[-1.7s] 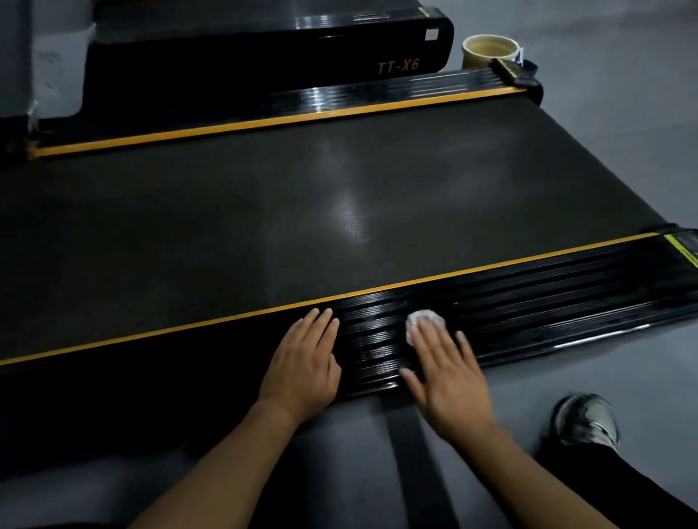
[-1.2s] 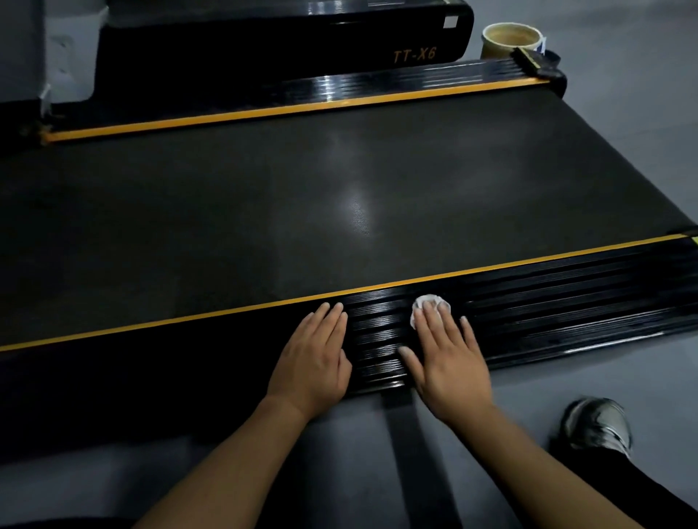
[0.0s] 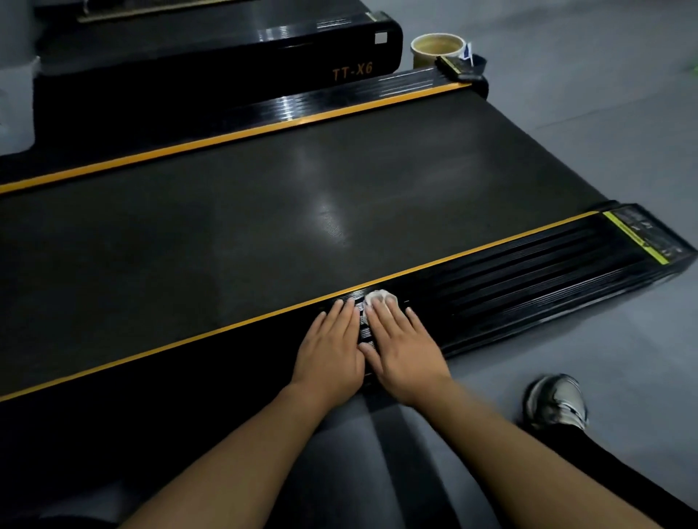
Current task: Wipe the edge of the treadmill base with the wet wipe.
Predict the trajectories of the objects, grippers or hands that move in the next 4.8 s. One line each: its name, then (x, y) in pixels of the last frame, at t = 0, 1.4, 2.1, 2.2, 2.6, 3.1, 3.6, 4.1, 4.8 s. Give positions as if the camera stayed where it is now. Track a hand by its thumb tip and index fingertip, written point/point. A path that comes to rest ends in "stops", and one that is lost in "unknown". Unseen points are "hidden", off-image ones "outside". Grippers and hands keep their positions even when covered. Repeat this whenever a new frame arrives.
crumpled white wet wipe: (381, 303) (436, 305) (389, 344) (416, 335) (429, 336) (444, 326) (480, 294) (510, 268) (448, 269)
left hand: (358, 346)/(351, 308) (358, 344)/(352, 310) (358, 343)/(351, 313) (357, 344)/(351, 313) (357, 345)/(351, 312) (382, 340)/(378, 305) (419, 320)/(407, 292) stops
right hand: (369, 341)/(381, 306) (402, 350)/(422, 312) (378, 398)/(387, 349) (413, 380)/(423, 338) (435, 379)/(439, 336) (436, 364)/(441, 329) (478, 320)/(479, 295) (503, 295)/(504, 272) (451, 299)/(445, 270)

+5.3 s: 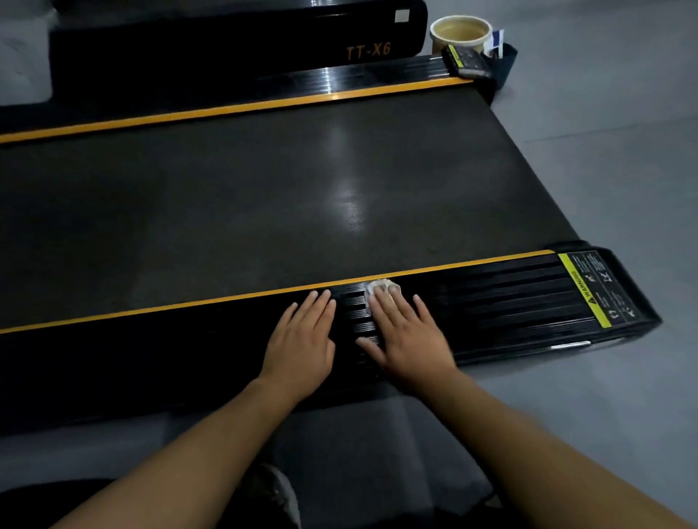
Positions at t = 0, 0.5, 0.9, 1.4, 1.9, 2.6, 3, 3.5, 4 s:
crumpled white wet wipe: (383, 293) (452, 292) (420, 316) (464, 320) (523, 323) (468, 309) (469, 285) (544, 260) (588, 301)
left hand: (326, 340)/(326, 308) (380, 328)/(374, 298) (381, 327)/(375, 297) (381, 327)/(374, 298) (382, 327)/(376, 298) (422, 324)/(416, 292) (435, 327)/(431, 292) stops
right hand: (363, 337)/(377, 296) (438, 330)/(449, 296) (418, 354)/(427, 317) (453, 364)/(460, 325) (500, 365)/(520, 326) (447, 353)/(461, 312) (449, 322)/(458, 287) (524, 283)/(537, 257) (554, 330)/(578, 299)

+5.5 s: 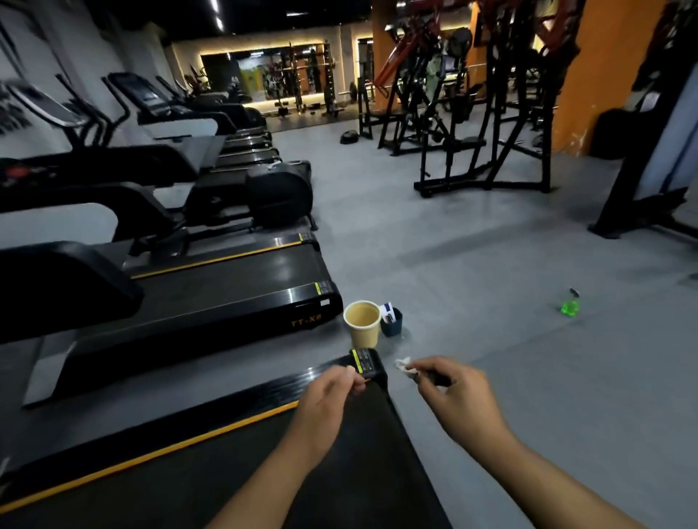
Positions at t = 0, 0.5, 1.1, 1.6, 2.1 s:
crumpled white wet wipe: (406, 366) (459, 273) (467, 233) (390, 250) (359, 283)
left hand: (350, 367)/(364, 387) (388, 292)/(390, 307) (427, 249)/(431, 260) (371, 252)/(374, 257) (355, 279)/(356, 283)
right hand: (424, 376)/(412, 367) (472, 282)/(462, 276) (477, 237)/(468, 234) (393, 249)/(390, 249) (369, 281)/(364, 281)

